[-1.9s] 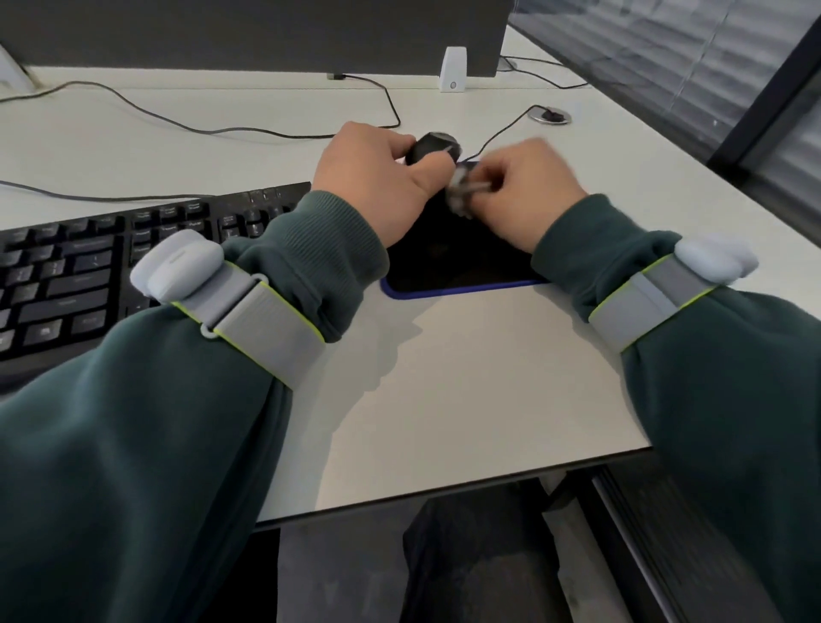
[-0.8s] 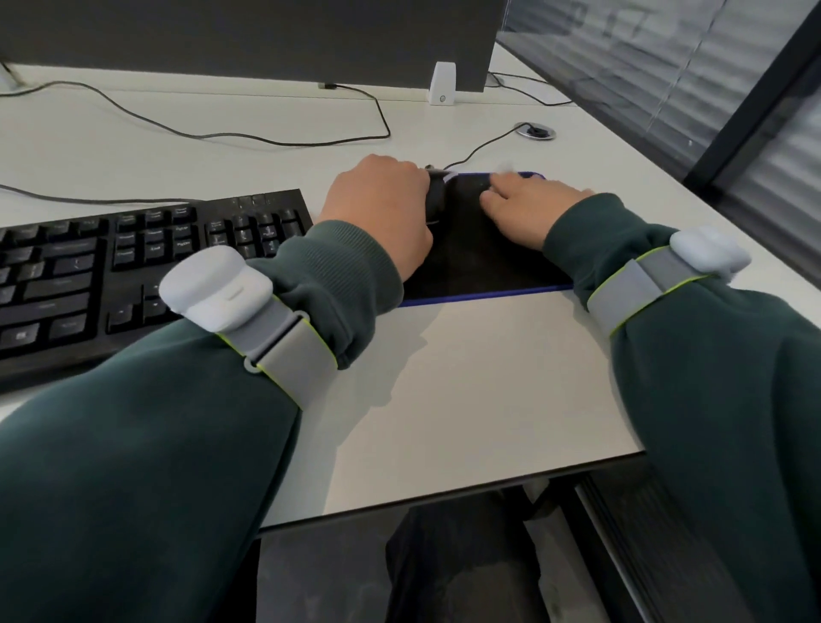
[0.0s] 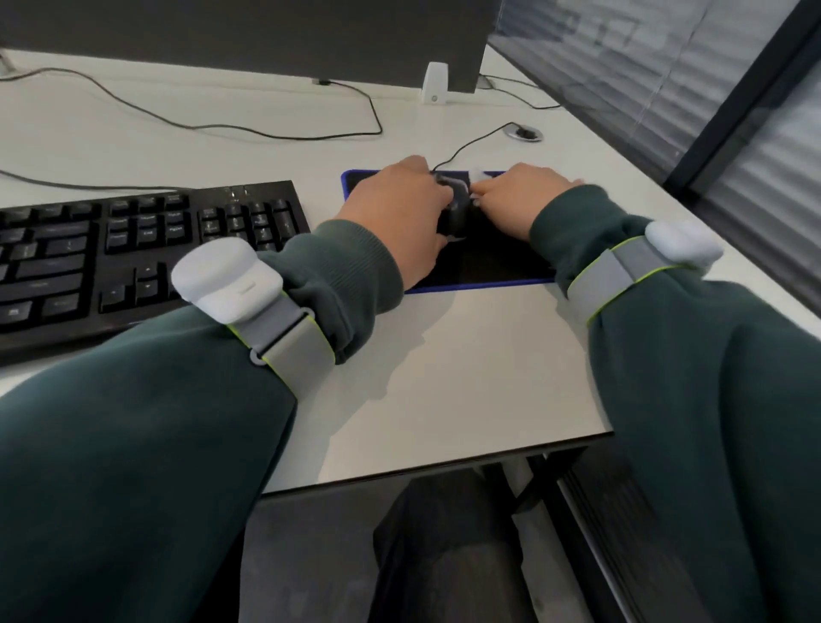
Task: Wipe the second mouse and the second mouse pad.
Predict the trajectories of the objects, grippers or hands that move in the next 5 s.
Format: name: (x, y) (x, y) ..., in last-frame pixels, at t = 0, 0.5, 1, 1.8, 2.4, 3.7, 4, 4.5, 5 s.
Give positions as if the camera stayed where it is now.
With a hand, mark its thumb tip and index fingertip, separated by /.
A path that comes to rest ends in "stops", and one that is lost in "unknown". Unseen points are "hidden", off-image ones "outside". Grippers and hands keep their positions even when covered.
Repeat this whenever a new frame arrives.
white wet wipe: (477, 180) (474, 238) (527, 228) (518, 204) (532, 241) (380, 264) (352, 259) hidden hidden
black wired keyboard: (90, 263) (90, 263) (90, 263) (90, 263) (90, 263) (90, 263) (90, 263) (90, 263) (57, 239)
left hand: (441, 223)/(442, 194) (415, 283)/(412, 288) (406, 258)/(404, 264) (434, 269)/(446, 245) (429, 272)/(437, 265) (178, 322)/(205, 286) (88, 333)/(120, 285) outside outside
right hand: (490, 196)/(478, 212) (510, 273)/(459, 257) (542, 261)/(523, 237) (534, 217)/(513, 203) (546, 270)/(523, 254) (393, 290)/(371, 265) (366, 274)/(370, 273) (344, 302)/(328, 294) (357, 300)/(353, 291)

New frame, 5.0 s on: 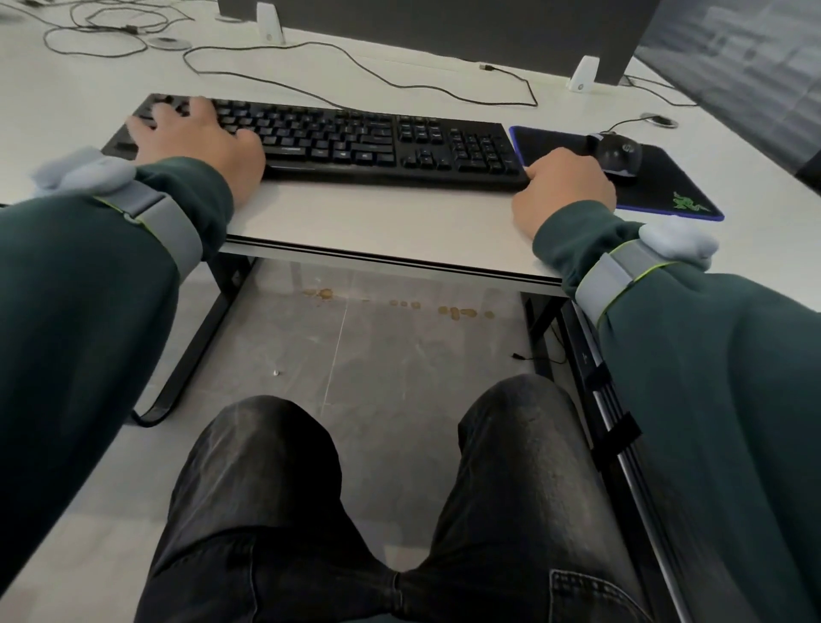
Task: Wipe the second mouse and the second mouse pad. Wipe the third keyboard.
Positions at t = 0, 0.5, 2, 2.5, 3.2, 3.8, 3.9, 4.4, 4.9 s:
white wet wipe: hidden hidden (231, 68) outside outside outside outside outside outside
black wired keyboard: (321, 141) (354, 134) (338, 47) hidden hidden hidden hidden hidden hidden
left hand: (234, 138)/(191, 120) (288, 116)/(254, 104) (162, 95)/(154, 120) outside outside outside outside outside outside
right hand: (533, 191)/(526, 191) (542, 170)/(559, 172) (233, 56)/(232, 77) outside outside outside outside outside outside

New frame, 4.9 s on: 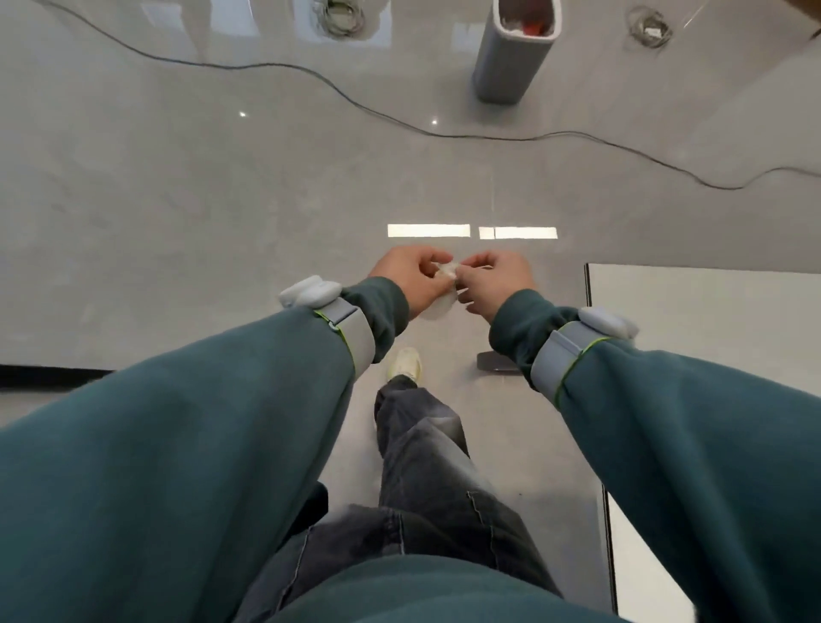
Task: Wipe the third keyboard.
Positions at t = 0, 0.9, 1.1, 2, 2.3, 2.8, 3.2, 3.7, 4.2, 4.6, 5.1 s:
white wet wipe: (444, 285) (501, 28) (574, 40) outside outside outside outside outside outside outside outside
left hand: (452, 277)/(453, 261) (505, 28)/(505, 33) (568, 30)/(571, 36) outside outside outside outside outside outside outside outside
right hand: (460, 273)/(459, 273) (507, 3)/(504, 5) (586, 11)/(570, 33) outside outside outside outside outside outside outside outside

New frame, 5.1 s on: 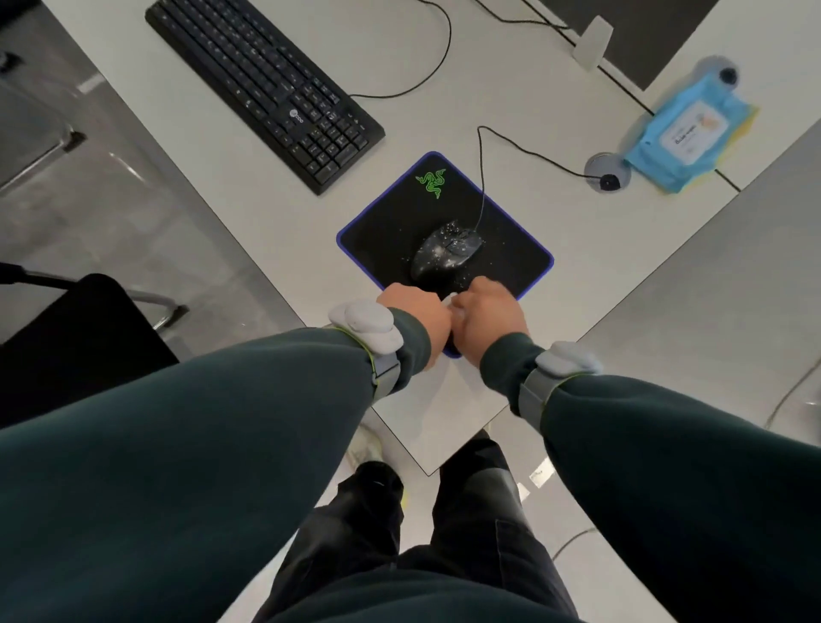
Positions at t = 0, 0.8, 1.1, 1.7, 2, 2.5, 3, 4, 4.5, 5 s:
white wet wipe: (450, 301) (451, 290) (455, 291) (444, 294) (493, 264) (467, 284) (501, 258) (474, 234) (457, 239) (418, 236)
glossy black wired mouse: (445, 253) (445, 253) (445, 253) (445, 253) (445, 253) (445, 253) (445, 253) (405, 224) (402, 219) (402, 218)
left hand: (426, 335)/(422, 337) (420, 330)/(417, 332) (419, 326)/(418, 330) (421, 328)/(421, 325) (413, 340)/(409, 344) (416, 363)/(413, 318) (415, 317)/(405, 301) (403, 255)/(375, 215) (391, 252)/(377, 209) (394, 252)/(378, 212)
right hand: (456, 302)/(452, 311) (461, 306)/(460, 307) (467, 306)/(462, 303) (440, 314)/(442, 313) (499, 280)/(492, 271) (477, 298)/(475, 294) (514, 273)/(501, 262) (486, 245)/(478, 232) (463, 249)/(461, 244) (423, 239)/(421, 237)

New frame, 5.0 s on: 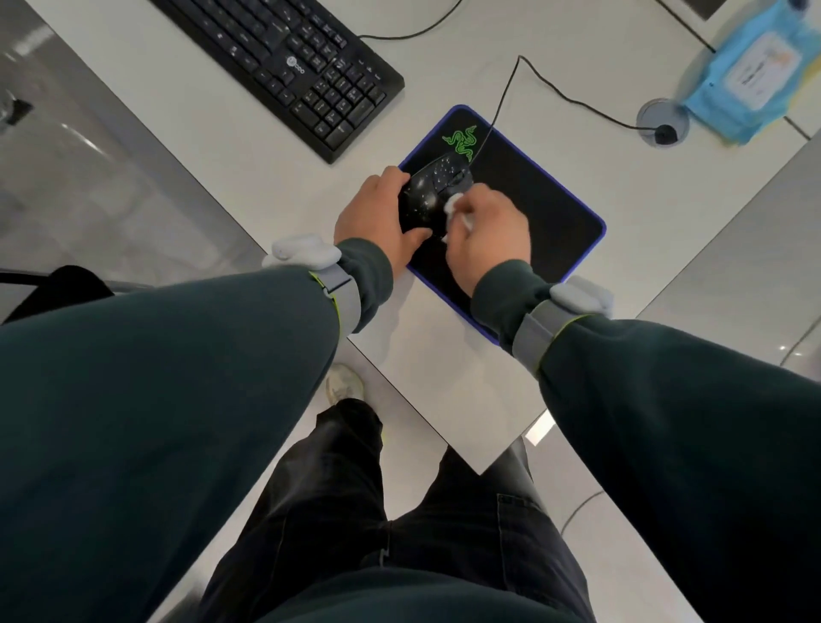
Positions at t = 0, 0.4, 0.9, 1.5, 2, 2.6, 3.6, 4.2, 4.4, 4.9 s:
white wet wipe: (455, 208) (473, 191) (438, 155) (448, 180) (435, 174) (407, 184) (435, 163) (419, 184) (402, 185) (445, 172)
glossy black wired mouse: (434, 188) (434, 185) (426, 190) (429, 186) (433, 185) (439, 177) (416, 190) (410, 191) (423, 169) (460, 134)
left hand: (425, 228)/(404, 181) (429, 228)/(405, 181) (423, 228)/(406, 189) (428, 227)/(405, 185) (424, 228)/(405, 185) (402, 211)/(398, 194) (421, 227)/(405, 185) (420, 221)/(403, 185) (402, 207)/(398, 184) (403, 206)/(403, 190)
right hand: (463, 212)/(458, 210) (479, 195)/(474, 189) (449, 203)/(438, 159) (450, 258)/(448, 193) (441, 242)/(432, 194) (411, 222)/(400, 220) (447, 162)/(439, 163) (429, 187)/(420, 183) (408, 209)/(402, 205) (444, 179)/(441, 176)

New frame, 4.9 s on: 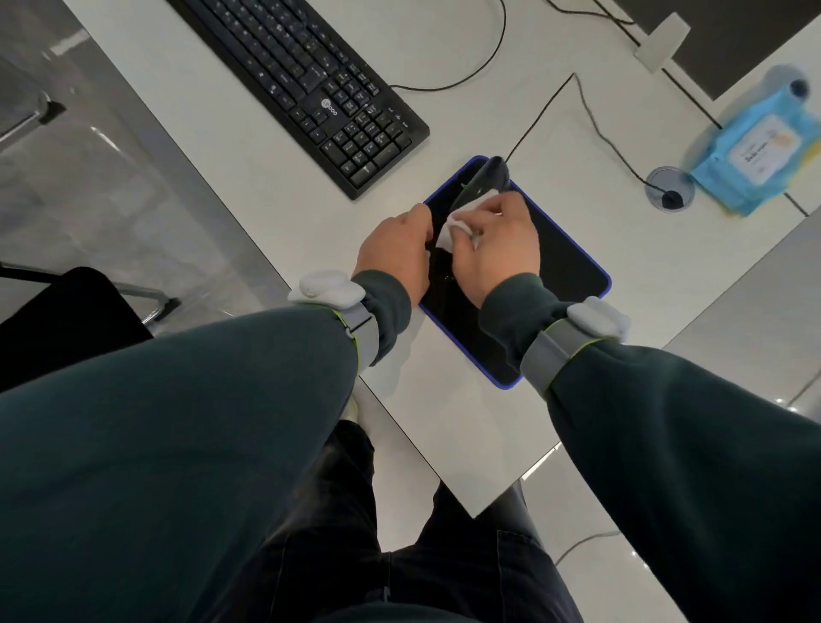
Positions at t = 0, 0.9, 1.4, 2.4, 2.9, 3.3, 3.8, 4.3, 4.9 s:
white wet wipe: (462, 221) (505, 218) (503, 222) (525, 214) (504, 222) (501, 202) (497, 191) (505, 191) (511, 187)
glossy black wired mouse: (480, 188) (495, 202) (493, 199) (498, 206) (483, 207) (487, 212) (482, 232) (483, 237) (488, 237)
left hand: (419, 249)/(421, 233) (517, 234)/(491, 240) (523, 246)/(486, 233) (527, 260)/(496, 206) (475, 197)/(502, 212) (488, 204)/(516, 208) (473, 200)/(509, 199) (470, 188)/(503, 204) (488, 202)/(500, 211)
right hand: (461, 227)/(458, 224) (511, 218)/(505, 211) (505, 219)/(499, 222) (534, 211)/(521, 209) (496, 237)/(495, 220) (491, 234)/(487, 204) (498, 213)/(482, 194) (511, 205)/(500, 183) (524, 192)/(508, 169)

